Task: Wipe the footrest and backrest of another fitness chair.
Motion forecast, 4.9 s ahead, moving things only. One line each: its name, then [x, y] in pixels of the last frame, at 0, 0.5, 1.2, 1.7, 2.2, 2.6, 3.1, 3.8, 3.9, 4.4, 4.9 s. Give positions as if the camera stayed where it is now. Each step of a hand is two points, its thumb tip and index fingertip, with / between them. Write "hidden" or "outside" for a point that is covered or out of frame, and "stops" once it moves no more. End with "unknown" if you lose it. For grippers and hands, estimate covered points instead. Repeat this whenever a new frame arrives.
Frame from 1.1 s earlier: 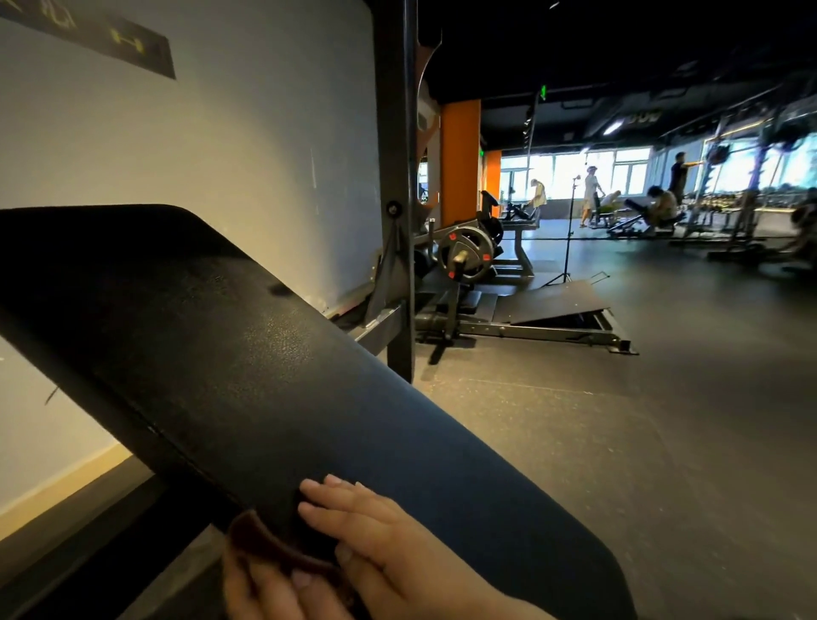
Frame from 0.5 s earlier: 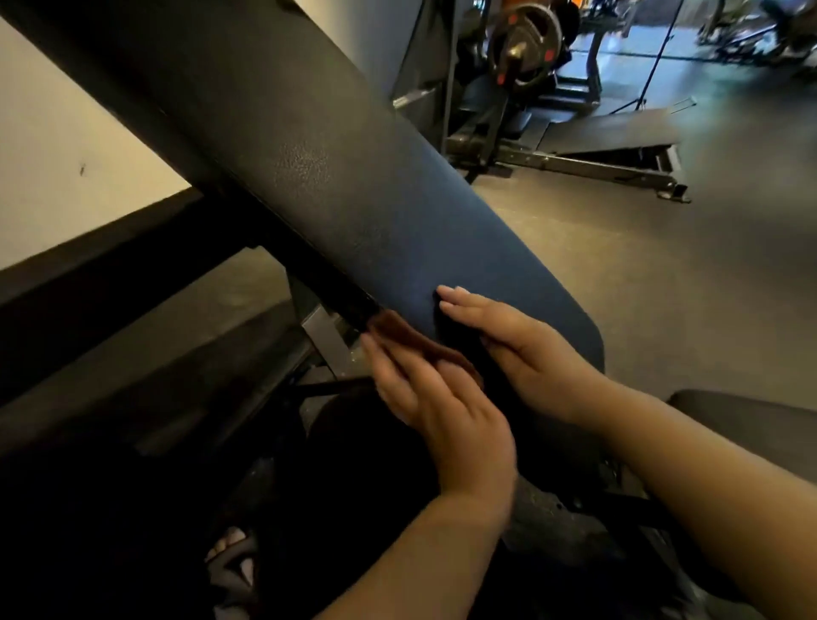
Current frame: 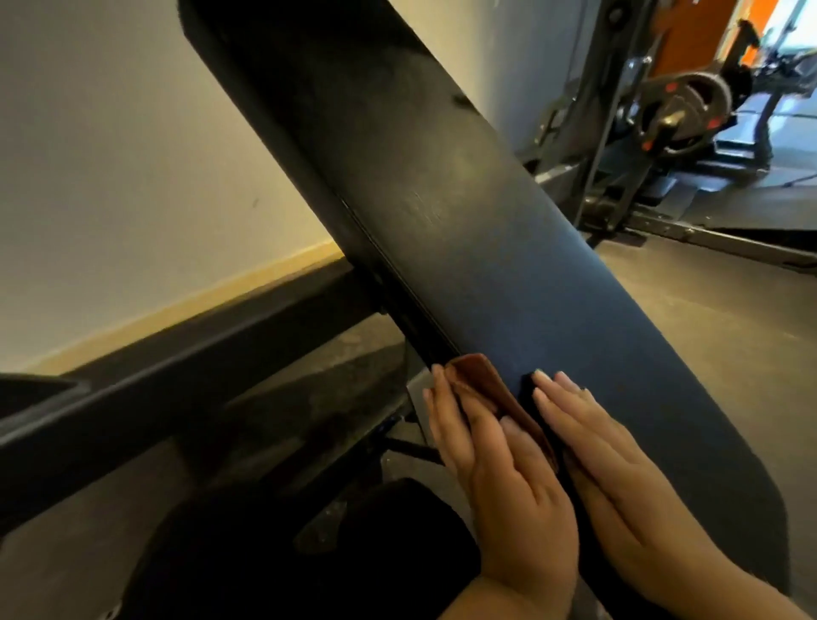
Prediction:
reddish-brown cleaning cloth: [498, 399] [461, 378] [208, 28] outside hidden hidden hidden hidden hidden hidden hidden
left hand: [522, 421]/[479, 368] [471, 372]/[451, 338] [212, 21]/outside outside unknown
right hand: [561, 457]/[536, 384] [482, 325]/[439, 277] [225, 16]/outside outside unknown

